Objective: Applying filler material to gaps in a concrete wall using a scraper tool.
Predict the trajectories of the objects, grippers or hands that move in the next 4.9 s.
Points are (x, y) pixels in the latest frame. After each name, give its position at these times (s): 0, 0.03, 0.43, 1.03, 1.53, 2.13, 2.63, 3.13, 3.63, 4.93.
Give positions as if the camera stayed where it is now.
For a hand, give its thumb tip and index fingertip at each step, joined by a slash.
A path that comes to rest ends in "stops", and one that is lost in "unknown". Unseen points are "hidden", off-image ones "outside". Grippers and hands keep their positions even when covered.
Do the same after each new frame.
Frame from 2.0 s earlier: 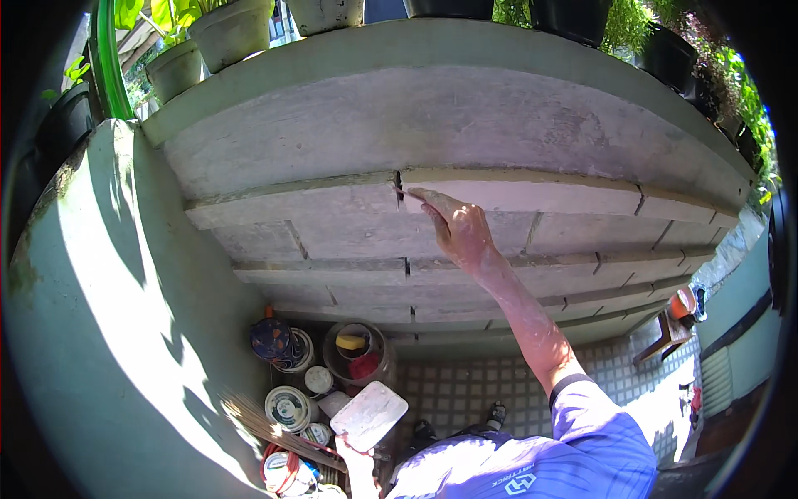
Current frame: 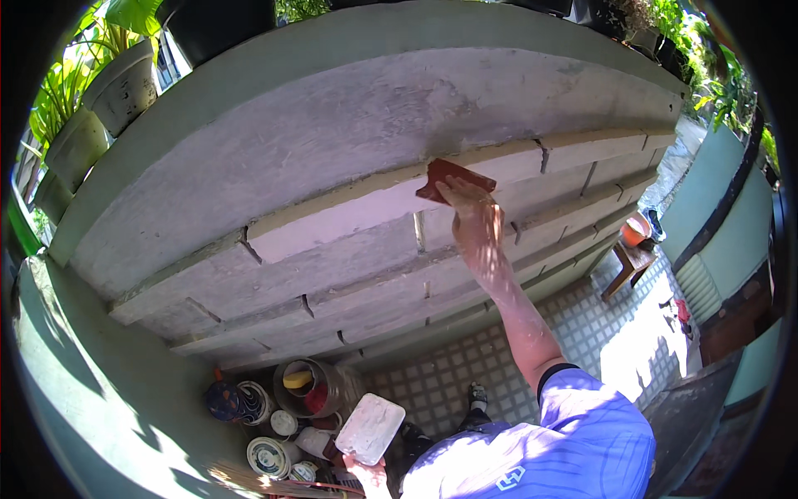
red plastic scraper: (451, 181) (441, 184) (366, 296) (455, 330) (459, 334) (468, 249) (416, 237) (420, 230) (397, 269) (418, 204)
white rectangular filler tray: (370, 428) (372, 427) (386, 426) (414, 357) (430, 342) (398, 363) (359, 386) (355, 391) (359, 393) (357, 408)
left hand: (345, 453)/(352, 440) (347, 452)/(354, 437) (369, 451)/(367, 447) (398, 381)/(379, 367) (429, 357)/(406, 346) (373, 381)/(367, 366) (334, 407)/(329, 390) (331, 411)/(325, 395) (335, 413)/(333, 398) (333, 435)/(339, 424)
right hand: (454, 205)/(437, 184) (446, 207)/(429, 189) (395, 302)/(366, 295) (451, 321)/(445, 309) (453, 327)/(448, 315) (477, 264)/(483, 237) (417, 269)/(406, 236) (415, 259)/(421, 224) (388, 289)/(396, 259) (411, 243)/(400, 207)

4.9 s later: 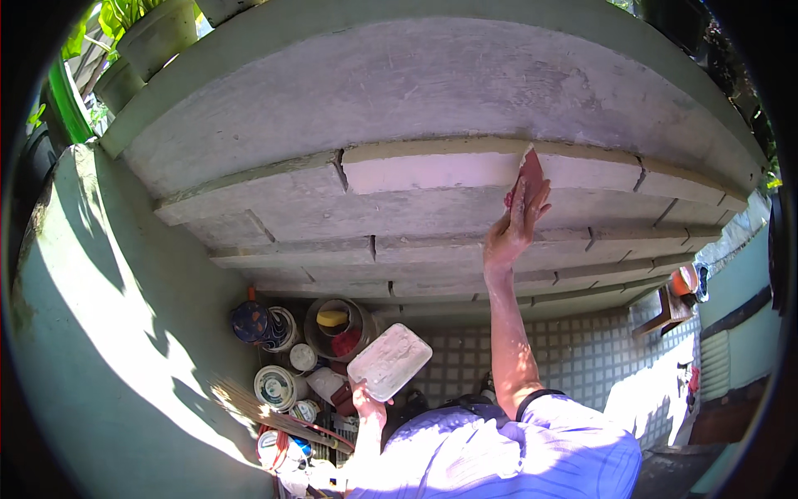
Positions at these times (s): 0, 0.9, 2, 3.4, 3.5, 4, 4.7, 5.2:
red plastic scraper: (527, 178) (495, 193) (609, 184) (636, 170) (631, 182) (642, 196) (584, 230) (588, 182)
white rectangular filler tray: (390, 362) (393, 365) (450, 370) (429, 362) (429, 364) (435, 369) (430, 374) (427, 370)
left hand: (357, 382)/(366, 372) (365, 386)/(371, 373) (426, 394)/(428, 380) (403, 387)/(408, 370) (404, 387)/(408, 370) (412, 394)/(413, 378) (409, 402)/(410, 386) (402, 394)/(405, 377)
right hand: (508, 215)/(512, 176) (487, 229)/(484, 193) (595, 207)/(603, 179) (651, 191)/(639, 170) (645, 203)/(628, 181) (641, 221)/(639, 192) (588, 224)/(584, 221) (573, 203)/(587, 178)

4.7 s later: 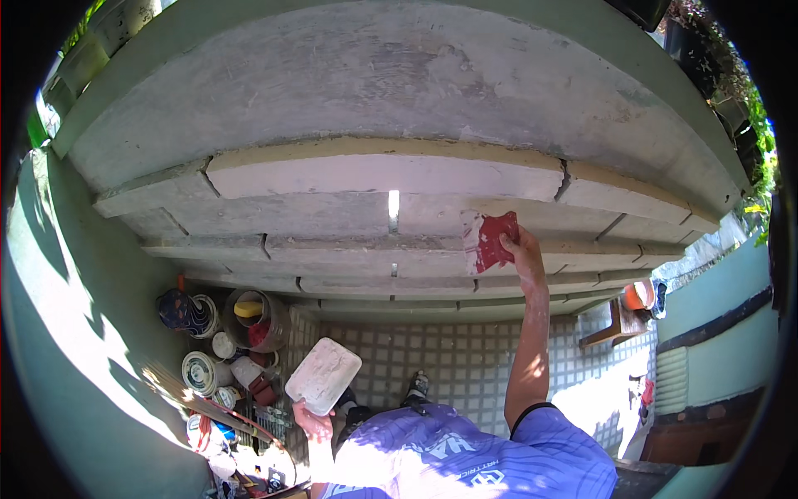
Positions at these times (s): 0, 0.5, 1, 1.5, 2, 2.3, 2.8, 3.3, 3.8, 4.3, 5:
red plastic scraper: (493, 241) (490, 187) (540, 194) (418, 198) (326, 207) (310, 313) (347, 354) (374, 351) (394, 226) (354, 256) (280, 199)
white rectangular filler tray: (323, 375) (318, 371) (302, 369) (308, 361) (306, 367) (310, 360) (334, 350) (350, 355) (340, 366) (313, 368) (297, 375)
left hand: (298, 400)/(304, 385) (290, 392)/(298, 375) (275, 389)/(283, 373) (279, 380)/(288, 364) (279, 387)/(287, 370) (285, 379)/(284, 360) (313, 360)/(310, 334) (328, 363)/(329, 340) (312, 379)/(310, 357) (285, 382)/(286, 362) (269, 390)/(269, 369)
right hand: (498, 235)/(495, 231) (471, 211)/(486, 182) (514, 217)/(535, 187) (421, 243)/(416, 212) (336, 246)/(305, 213) (328, 310)/(315, 299) (356, 348)/(334, 340) (381, 346)/(371, 344) (403, 262)/(393, 242) (363, 277)/(341, 258) (287, 235)/(274, 195)

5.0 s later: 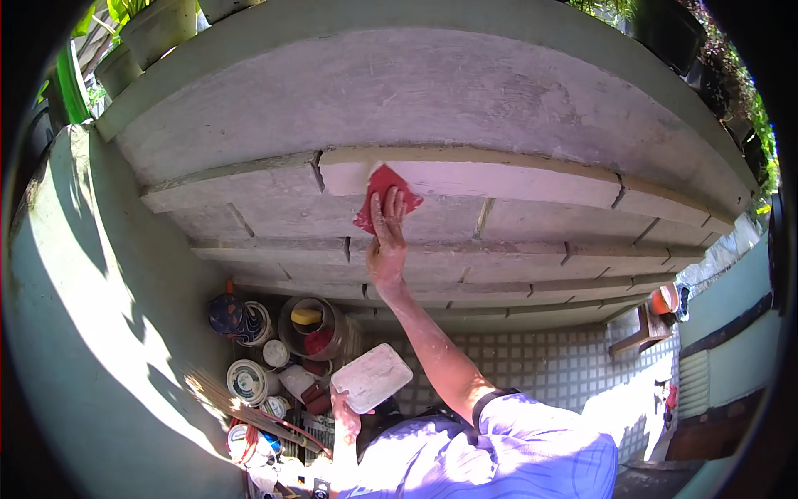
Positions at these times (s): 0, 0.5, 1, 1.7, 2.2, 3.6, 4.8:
red plastic scraper: (387, 198) (442, 199) (473, 205) (491, 228) (462, 201) (413, 195) (370, 234)
white rectangular filler tray: (372, 378) (353, 377) (346, 376) (343, 371) (355, 369) (351, 380) (356, 374)
left hand: (344, 394)/(339, 373) (321, 387)/(322, 370) (314, 384)/(321, 368) (310, 380)/(320, 365) (324, 382)/(336, 370) (322, 405)/(325, 386) (324, 393)/(333, 377)
right hand: (387, 234)/(386, 194) (431, 231)/(432, 192) (468, 231)/(456, 202) (494, 246)/(480, 228) (462, 224)/(448, 206) (411, 218)/(398, 193) (378, 256)/(357, 237)

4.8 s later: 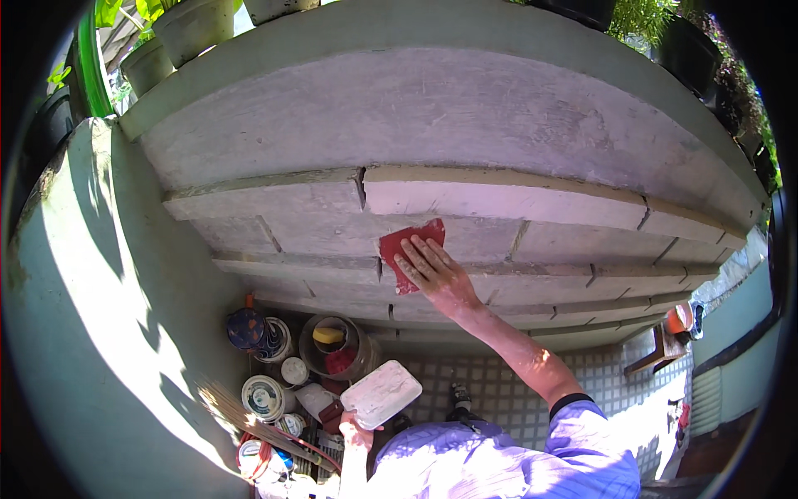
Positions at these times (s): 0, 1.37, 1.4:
red plastic scraper: (411, 253) (506, 243) (515, 233)
right hand: (418, 276)/(399, 256) (511, 256)/(498, 238) (516, 246)/(505, 228)

